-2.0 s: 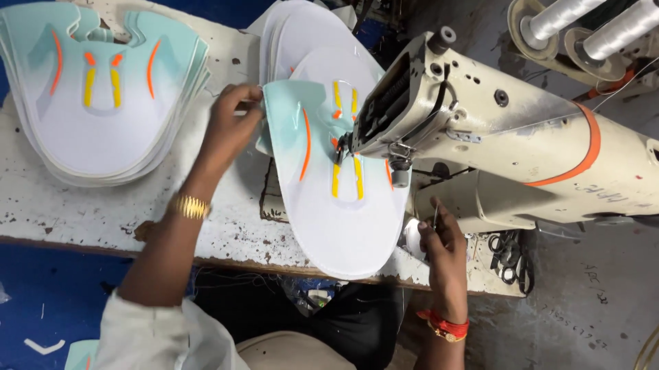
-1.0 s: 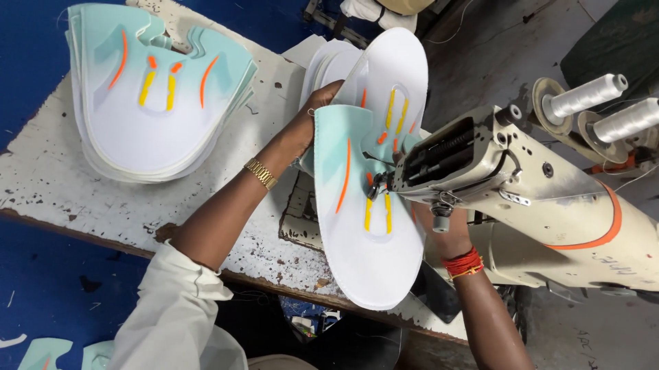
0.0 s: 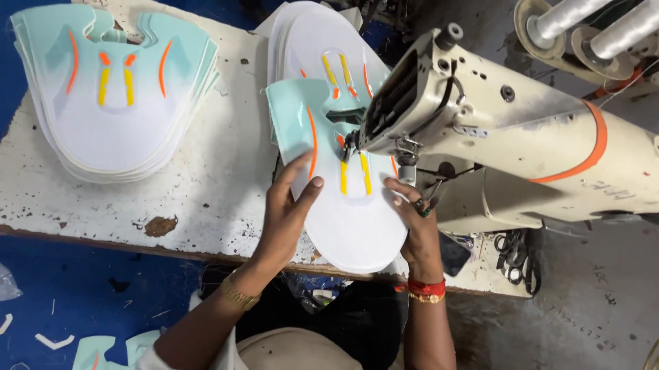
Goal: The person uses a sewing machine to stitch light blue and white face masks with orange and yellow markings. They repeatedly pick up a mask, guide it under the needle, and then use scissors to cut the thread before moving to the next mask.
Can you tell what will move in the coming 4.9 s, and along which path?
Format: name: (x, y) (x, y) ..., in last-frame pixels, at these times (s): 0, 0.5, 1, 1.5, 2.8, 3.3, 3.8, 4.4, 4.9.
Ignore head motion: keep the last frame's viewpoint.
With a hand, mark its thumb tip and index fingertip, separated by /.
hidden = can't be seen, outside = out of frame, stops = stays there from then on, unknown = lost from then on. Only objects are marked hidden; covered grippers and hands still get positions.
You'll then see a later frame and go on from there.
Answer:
light blue and white mask with orange and yellow markings: (355, 173) (356, 165) (356, 154) (358, 148) (373, 159) (368, 166) (367, 178) (373, 183) (374, 171)
small thread snips: (426, 200) (427, 197) (428, 180) (426, 178) (431, 225) (422, 171) (437, 217) (428, 234) (430, 223)
left hand: (321, 183)/(308, 149) (332, 174)/(324, 145) (333, 157)/(323, 128) (335, 142)/(329, 111) (326, 160)/(319, 139) (335, 136)/(336, 109) (328, 177)/(313, 120) (326, 167)/(323, 112) (327, 151)/(325, 100)
right hand: (395, 199)/(392, 181) (391, 188)/(387, 175) (396, 173)/(390, 166) (398, 171)/(395, 165) (413, 220)/(406, 195) (412, 175)/(413, 154) (409, 215)/(406, 195) (403, 227)/(402, 207) (405, 211)/(403, 193)

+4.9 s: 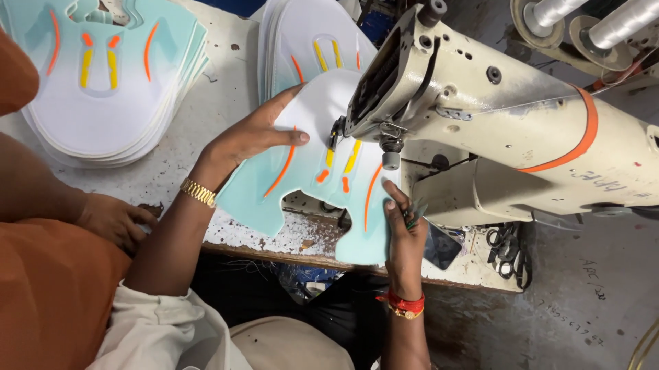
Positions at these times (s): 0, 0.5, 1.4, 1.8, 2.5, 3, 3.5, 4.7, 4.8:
light blue and white mask with orange and yellow markings: (342, 154) (341, 119) (344, 100) stops
light blue and white mask with orange and yellow markings: (99, 69) (99, 69) (104, 75) (67, 52) (225, 214) (295, 267) (321, 200) (342, 164) (343, 165)
small thread snips: (414, 215) (418, 183) (361, 224) (362, 230) (319, 284) (369, 310) (393, 226) (415, 177) (416, 180)
left hand: (308, 139)/(309, 88) (312, 113)/(314, 64) (104, 77)/(21, 68) (95, 63)/(52, 50) (146, 217)/(129, 186) (242, 250)/(247, 203) (292, 176)/(294, 151) (312, 149)/(301, 116) (311, 147)/(305, 118)
right hand: (389, 202)/(388, 184) (394, 175)/(392, 161) (363, 231)/(363, 210) (364, 233)/(363, 212) (305, 283)/(294, 250) (346, 300)/(339, 294) (365, 220)/(359, 205) (390, 169)/(384, 167) (392, 171)/(383, 163)

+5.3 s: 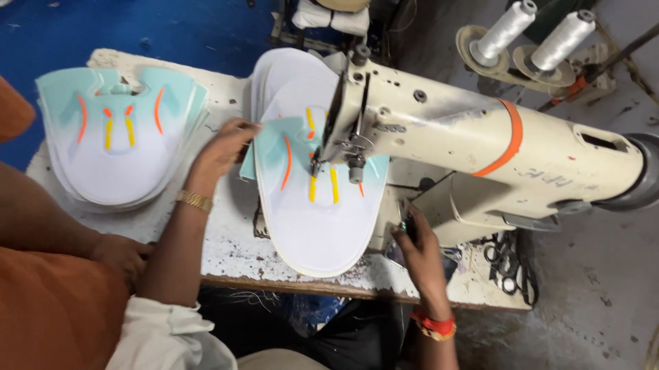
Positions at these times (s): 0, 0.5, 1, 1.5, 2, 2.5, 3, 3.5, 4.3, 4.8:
light blue and white mask with orange and yellow markings: (318, 117) (314, 123) (316, 105) (321, 99) (305, 99) (295, 92) (294, 85) (287, 98) stops
light blue and white mask with orange and yellow markings: (323, 185) (323, 185) (323, 185) (323, 185) (323, 185) (323, 185) (323, 185) (328, 184) (316, 179) (317, 172)
small thread snips: (406, 219) (377, 190) hidden hidden hidden (323, 140) (310, 138) (400, 194) (380, 194) (375, 190)
left hand: (250, 122)/(249, 120) (290, 107)/(286, 98) (297, 91)/(302, 73) (297, 87)/(299, 75) (286, 84)/(291, 71) (280, 78)/(283, 70) (272, 73)/(275, 59) (235, 147)/(203, 128) (288, 188)/(281, 167) (292, 173)/(284, 152)
right hand: (394, 227)/(411, 201) (372, 197)/(377, 169) (375, 177)/(377, 171) (381, 179)/(384, 184) (375, 175)/(382, 180) (354, 167)/(353, 159) (334, 164)/(327, 146) (380, 191)/(382, 183) (349, 191)/(347, 183) (346, 184)/(346, 175)

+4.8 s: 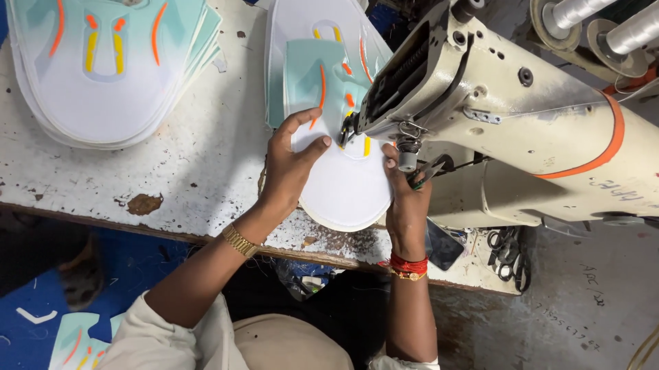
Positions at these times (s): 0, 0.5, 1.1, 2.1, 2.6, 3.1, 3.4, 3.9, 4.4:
light blue and white mask with orange and yellow markings: (355, 142) (358, 140) (370, 141) (370, 156) (362, 171) (359, 168) (358, 160) (360, 121) (363, 109)
light blue and white mask with orange and yellow markings: (104, 52) (104, 52) (104, 52) (104, 52) (104, 52) (104, 52) (104, 52) (104, 52) (108, 66)
small thread snips: (422, 175) (408, 197) (365, 215) (423, 159) (425, 198) (425, 228) (428, 223) (435, 184) (437, 232)
left hand: (329, 142)/(321, 113) (338, 124)/(345, 93) (302, 157)/(295, 133) (332, 137)/(336, 110) (330, 156)/(322, 104) (315, 160)/(310, 102) (316, 146)/(314, 95) (323, 117)/(319, 64) (183, 75)/(127, 48)
right hand: (389, 163)/(389, 151) (380, 178)/(382, 163) (342, 196)/(354, 169) (413, 155)/(417, 154) (409, 203)/(416, 179) (406, 228)/(405, 209) (409, 219)/(406, 201) (418, 184)/(415, 169) (434, 221)/(436, 206)

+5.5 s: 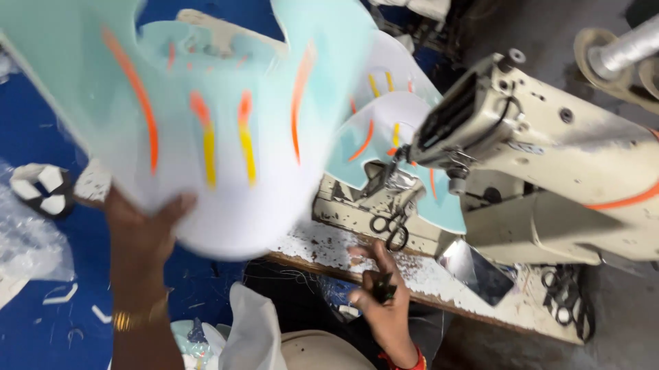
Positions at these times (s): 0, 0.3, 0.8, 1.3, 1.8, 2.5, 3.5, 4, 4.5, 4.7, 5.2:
light blue and white mask with orange and yellow markings: (405, 139) (405, 139) (405, 139) (405, 139) (405, 139) (405, 139) (386, 60) (377, 73) stops
light blue and white mask with orange and yellow markings: (229, 154) (326, 272) (372, 219) (386, 198) (391, 181) (391, 175) (391, 175) (389, 175) (388, 174) (391, 169) (396, 162)
small thread snips: (383, 288) (392, 320) (445, 245) (462, 214) (469, 192) (476, 208) (463, 203) (456, 200) (456, 203) (458, 196) (455, 197)
left hand: (195, 197)/(159, 154) (275, 275)/(277, 241) (351, 187)/(351, 168) (360, 169)/(359, 154) (368, 155)/(361, 135) (326, 103)/(326, 97) (359, 72)/(363, 61) (350, 177)/(328, 139) (366, 178)/(360, 153) (368, 170)/(361, 145) (374, 152)/(375, 126)
right hand: (352, 288)/(378, 243) (374, 308)/(381, 286) (415, 230)/(416, 211) (428, 202)/(427, 188) (441, 183)/(437, 178) (466, 218)/(476, 197) (416, 154)/(412, 134) (434, 202)/(433, 193) (419, 197)/(419, 184) (423, 186)/(425, 175) (424, 187)/(428, 185)

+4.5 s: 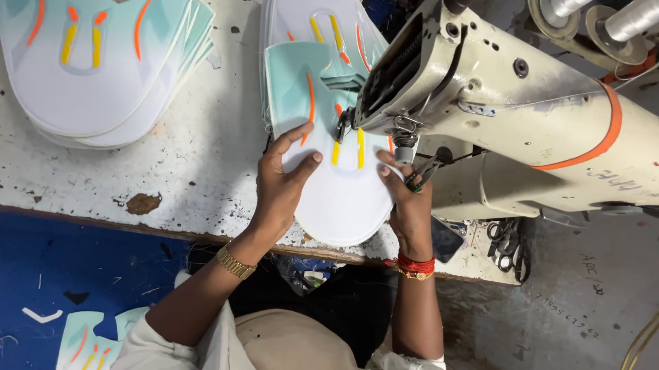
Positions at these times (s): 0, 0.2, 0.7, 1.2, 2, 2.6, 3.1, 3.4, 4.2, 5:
light blue and white mask with orange and yellow markings: (348, 149) (350, 144) (356, 136) (367, 141) (362, 147) (353, 163) (351, 166) (351, 161) (353, 119) (355, 116)
small thread snips: (420, 177) (422, 170) (420, 171) (372, 214) (386, 240) (418, 181) (421, 199) (424, 215) (431, 177) (409, 259)
left hand: (322, 157)/(314, 128) (324, 148)/(315, 119) (331, 127)/(329, 95) (348, 103)/(360, 80) (317, 138)/(318, 110) (329, 153)/(315, 102) (330, 156)/(316, 94) (332, 141)/(330, 89) (336, 104)/(333, 55) (79, 88)/(13, 90)
right hand: (382, 172)/(381, 158) (385, 161)/(387, 148) (387, 162)/(391, 158) (350, 195)/(362, 172) (370, 231)/(358, 229) (403, 181)/(403, 169) (403, 195)/(403, 176) (399, 207)/(398, 190) (409, 173)/(405, 160) (391, 251)/(389, 239)

